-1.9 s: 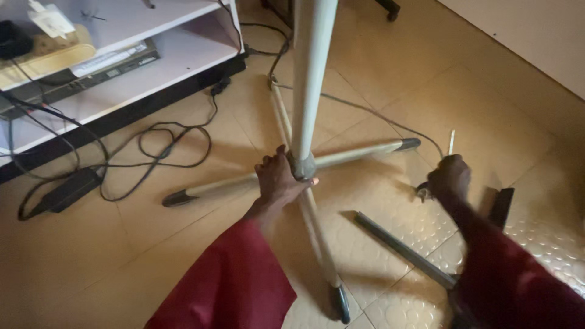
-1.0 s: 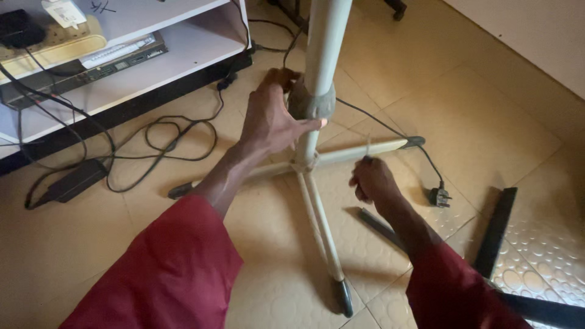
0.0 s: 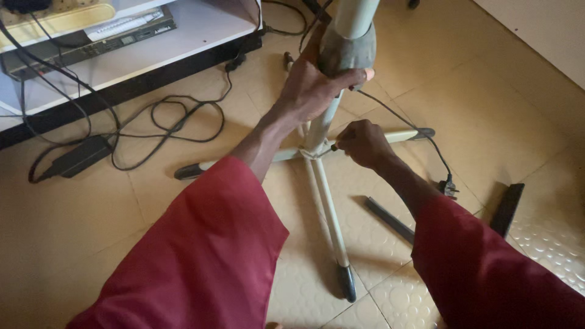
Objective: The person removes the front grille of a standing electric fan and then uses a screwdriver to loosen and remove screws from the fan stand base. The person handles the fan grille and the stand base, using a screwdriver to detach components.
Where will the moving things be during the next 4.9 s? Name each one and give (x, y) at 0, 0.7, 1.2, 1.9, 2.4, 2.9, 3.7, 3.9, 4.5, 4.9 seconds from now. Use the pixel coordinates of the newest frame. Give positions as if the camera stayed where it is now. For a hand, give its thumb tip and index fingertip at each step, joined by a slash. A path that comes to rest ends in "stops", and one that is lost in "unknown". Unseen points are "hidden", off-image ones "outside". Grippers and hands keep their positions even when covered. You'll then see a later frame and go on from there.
black-handled screwdriver: (335, 147) (334, 145) (332, 149) (325, 155) (328, 148) (329, 144) (326, 146) (325, 147) (323, 147) (321, 154)
left hand: (369, 79)/(343, 19) (370, 83)/(343, 24) (369, 82)/(343, 25) (369, 81)/(341, 24) (369, 80)/(341, 22) (365, 78)/(337, 23) (366, 80)/(337, 24) (366, 80)/(335, 21) (366, 79)/(340, 26) (366, 79)/(331, 20)
right hand: (340, 141)/(343, 144) (340, 141)/(340, 140) (330, 140)/(347, 141) (326, 151)/(327, 144) (339, 151)/(328, 134) (336, 137)/(338, 124) (343, 150)/(329, 129) (327, 144)/(333, 126) (331, 145)/(323, 139) (327, 153)/(327, 142)

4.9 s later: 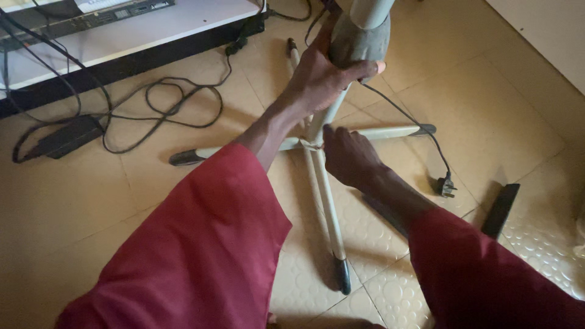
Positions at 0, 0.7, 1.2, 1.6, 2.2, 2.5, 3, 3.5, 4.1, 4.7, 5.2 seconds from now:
black-handled screwdriver: (324, 146) (335, 136) (332, 140) (330, 136) (337, 136) (336, 135) (332, 134) (335, 133) (335, 135) (349, 121) (344, 119)
grey plastic fan base cover: (360, 40) (359, 39) (350, 45) (373, 25) (368, 28) (357, 54) (357, 56) (356, 55) (356, 54) (359, 56) (361, 54)
left hand: (378, 70)/(344, 7) (376, 70)/(352, 8) (361, 75)/(345, 25) (372, 48)/(350, 1) (373, 64)/(353, 0) (355, 95)/(337, 37) (349, 93)/(334, 46) stops
right hand: (331, 146)/(331, 135) (340, 129)/(344, 126) (341, 132)/(343, 123) (339, 134)/(336, 129) (343, 130)/(347, 112) (341, 130)/(345, 114) (336, 126)/(342, 116) (346, 126)/(340, 115) (345, 134)/(337, 130) (355, 114)/(356, 110) (353, 116)/(346, 115)

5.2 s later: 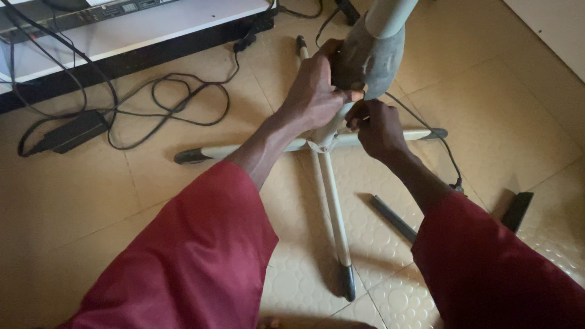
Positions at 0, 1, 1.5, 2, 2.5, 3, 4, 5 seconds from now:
right hand: (361, 121)/(354, 120) (354, 119)/(353, 118) (355, 121)/(351, 113) (354, 123)/(359, 115) (361, 122)/(360, 119) (356, 116)/(357, 106) (356, 121)/(358, 110) (262, 236)/(272, 214)

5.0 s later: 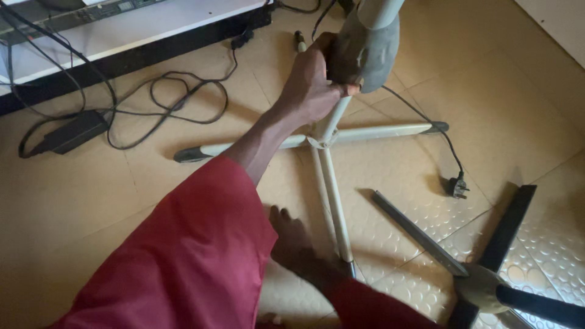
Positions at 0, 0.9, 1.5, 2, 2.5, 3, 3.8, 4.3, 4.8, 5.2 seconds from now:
black-handled screwdriver: hidden (361, 116) (355, 119) (349, 119) stops
right hand: (263, 233)/(273, 211) (367, 115)/(368, 111) (356, 112)/(364, 116) (354, 111)/(359, 110) (349, 113)/(353, 118) (349, 117)/(353, 117) (354, 105)/(357, 102) (353, 112)/(355, 114) (353, 113)/(353, 118) (354, 119)/(352, 113)

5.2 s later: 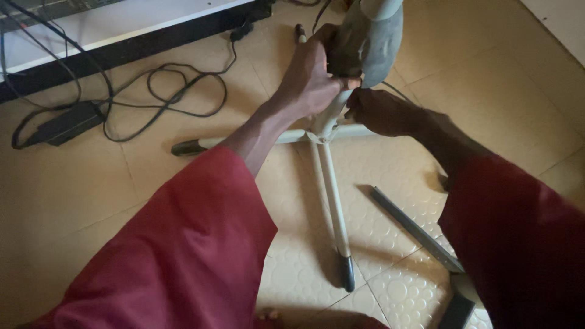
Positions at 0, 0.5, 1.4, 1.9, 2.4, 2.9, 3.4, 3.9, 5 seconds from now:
black-handled screwdriver: (350, 113) (354, 110) (351, 202) (369, 106) (362, 106) (358, 107) (351, 110) stops
right hand: (356, 112)/(354, 107) (365, 107)/(360, 99) (345, 213)/(356, 193) (378, 90)/(382, 87) (364, 94)/(373, 74) (359, 96)/(372, 76) (357, 98)/(359, 93) (357, 99)/(361, 90) (359, 111)/(366, 109)

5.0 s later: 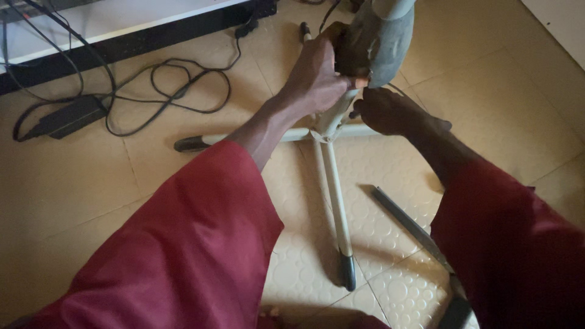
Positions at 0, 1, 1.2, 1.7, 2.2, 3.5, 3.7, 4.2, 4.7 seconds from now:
black-handled screwdriver: (355, 113) (363, 113) (355, 113) (353, 115) (351, 126) (343, 131) (344, 136) (317, 149) (335, 145)
grey plastic fan base cover: (378, 44) (377, 43) (375, 43) (373, 45) (369, 63) (363, 63) (363, 62) (363, 65) (364, 59)
left hand: (365, 79)/(356, 35) (363, 77)/(356, 34) (362, 78)/(357, 40) (360, 77)/(359, 39) (352, 88)/(355, 47) (339, 95)/(335, 50) (339, 94)/(336, 54) (341, 101)/(333, 58) (339, 100)/(331, 51)
right hand: (360, 112)/(368, 110) (367, 105)/(371, 90) (361, 106)/(364, 92) (356, 99)/(358, 95) (354, 115)/(353, 107) (355, 125)/(342, 124) (349, 129)/(347, 131) (317, 146)/(317, 144) (345, 140)/(337, 139)

